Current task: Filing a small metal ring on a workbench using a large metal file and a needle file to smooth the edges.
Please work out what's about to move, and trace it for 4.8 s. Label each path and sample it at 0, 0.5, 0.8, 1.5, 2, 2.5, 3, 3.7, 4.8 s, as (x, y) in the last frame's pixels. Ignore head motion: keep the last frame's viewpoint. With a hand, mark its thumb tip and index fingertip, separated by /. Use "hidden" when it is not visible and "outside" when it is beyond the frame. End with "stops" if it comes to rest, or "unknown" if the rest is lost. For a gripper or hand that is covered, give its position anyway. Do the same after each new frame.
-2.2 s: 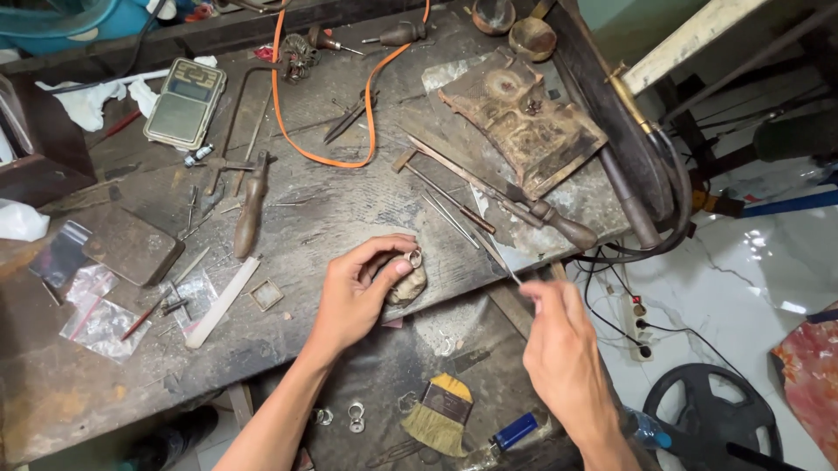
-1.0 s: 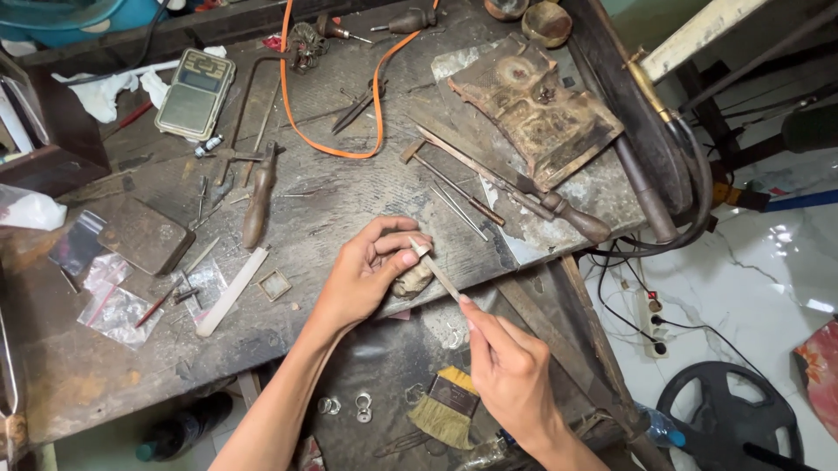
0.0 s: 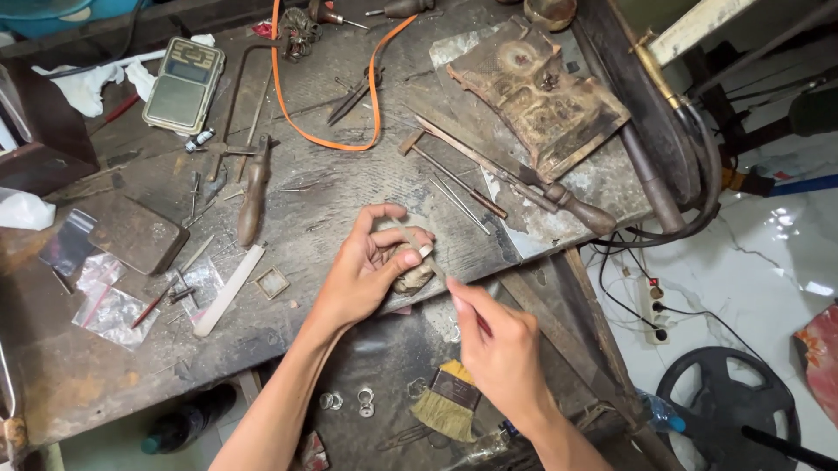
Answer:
needle file with red handle: (433, 266) (438, 272) (450, 291) (444, 281) (448, 286) (448, 287) (451, 290) (416, 244) (428, 261)
left hand: (417, 254)/(403, 221) (417, 256)/(402, 224) (416, 253)/(401, 224) (415, 255)/(403, 227) (416, 256)/(401, 231) (416, 255)/(398, 235) (415, 255)/(394, 234) (415, 256)/(393, 241) (416, 256)/(386, 239)
right hand: (459, 304)/(450, 282) (465, 315)/(456, 291) (469, 332)/(464, 302) (466, 323)/(460, 300) (470, 329)/(464, 302) (469, 328)/(464, 302) (473, 332)/(469, 303) (445, 283)/(437, 261) (454, 301)/(444, 275)

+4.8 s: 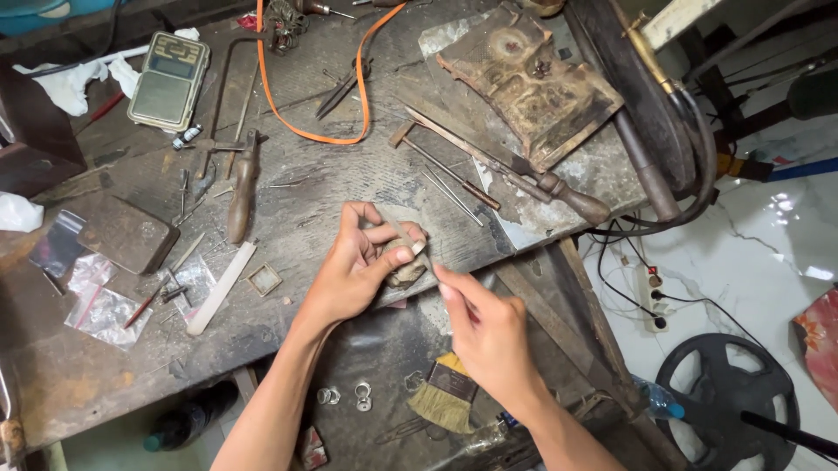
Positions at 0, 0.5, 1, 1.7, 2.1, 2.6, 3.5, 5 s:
needle file with red handle: (419, 254) (418, 251) (413, 243) (449, 290) (440, 278) (424, 255) (414, 239) (411, 243)
right hand: (446, 293)/(435, 268) (441, 291)/(431, 267) (440, 290)/(429, 261) (483, 342)/(473, 311) (464, 319)/(454, 292) (451, 299)/(443, 271) (441, 281)/(433, 254) (446, 283)/(434, 257)

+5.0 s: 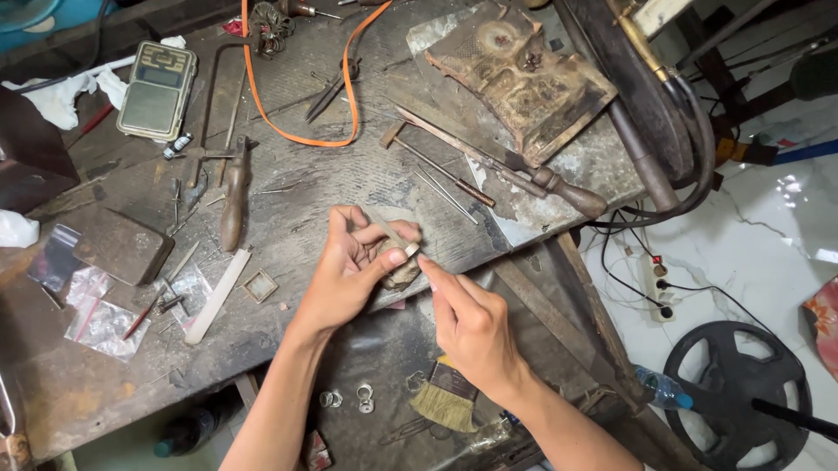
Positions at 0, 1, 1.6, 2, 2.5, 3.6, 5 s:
needle file with red handle: (402, 243) (400, 240) (402, 239) (423, 266) (426, 269) (403, 240) (441, 293)
right hand: (439, 283)/(425, 257) (436, 284)/(423, 258) (439, 282)/(425, 259) (454, 315)/(442, 287) (456, 323)/(445, 292) (430, 293)/(422, 263) (475, 344)/(461, 315)

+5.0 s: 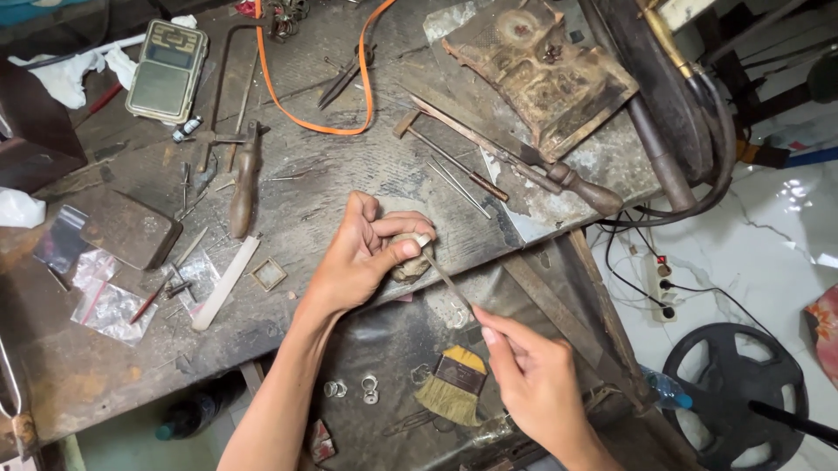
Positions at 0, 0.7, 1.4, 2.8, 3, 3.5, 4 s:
needle file with red handle: (453, 288) (424, 245) (418, 239) (432, 256) (421, 246) (417, 235) (416, 234)
right hand: (486, 341)/(472, 310) (453, 290)/(444, 263) (447, 288)/(436, 258) (461, 306)/(449, 277) (455, 294)/(441, 267) (449, 287)/(441, 256) (447, 286)/(438, 254)

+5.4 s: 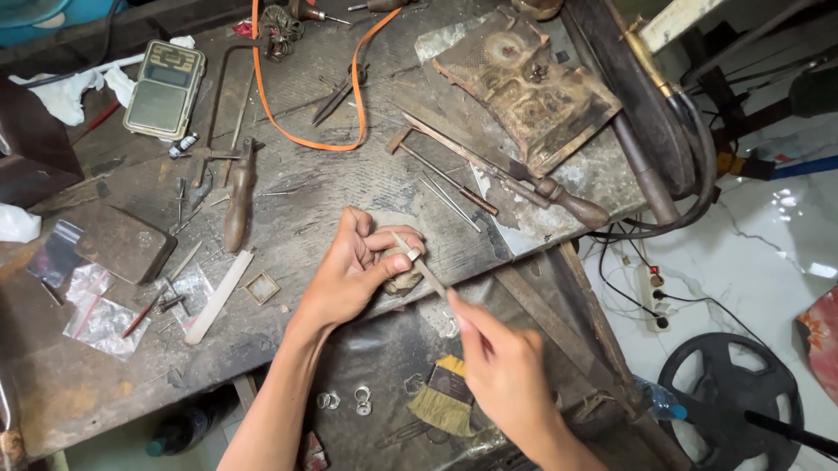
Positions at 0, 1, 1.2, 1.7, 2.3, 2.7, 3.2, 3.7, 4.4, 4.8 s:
needle file with red handle: (429, 276) (431, 282) (403, 248) (401, 244) (409, 251) (412, 253) (403, 246) (442, 296) (411, 250) (434, 284)
right hand: (458, 325)/(448, 299) (457, 326)/(445, 302) (431, 293)/(421, 267) (430, 289)/(420, 263) (437, 297)/(427, 269) (439, 297)/(431, 269) (443, 289)/(424, 264) (472, 343)/(465, 315) (444, 298)/(429, 269) (466, 332)/(456, 305)

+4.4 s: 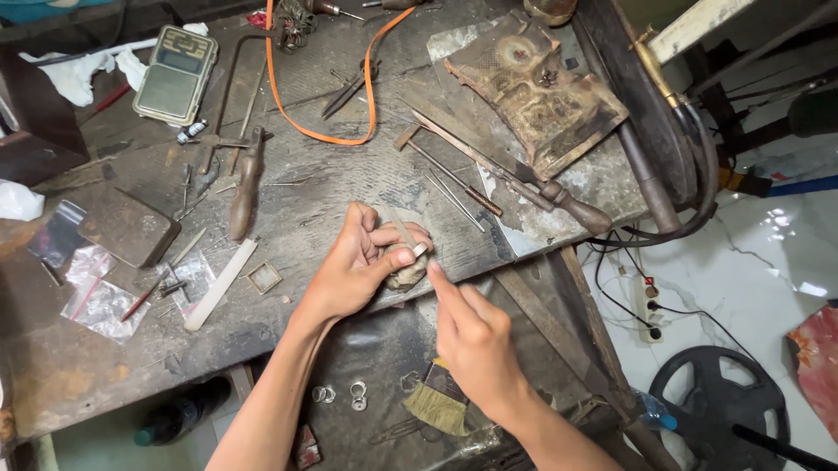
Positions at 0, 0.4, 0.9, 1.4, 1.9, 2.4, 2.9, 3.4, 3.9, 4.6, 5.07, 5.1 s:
needle file with red handle: (416, 247) (439, 281) (439, 281) (442, 288) (444, 291) (448, 299) (446, 299) (448, 300) (449, 298) (433, 268) (440, 281) (435, 272)
right hand: (447, 296)/(434, 267) (468, 331)/(460, 304) (468, 330)/(460, 305) (471, 340)/(463, 309) (471, 341)/(463, 313) (473, 349)/(465, 321) (477, 351)/(467, 325) (478, 352)/(467, 325) (477, 351)/(469, 322) (460, 310)/(451, 286) (465, 325)/(457, 299) (459, 315)/(451, 289)

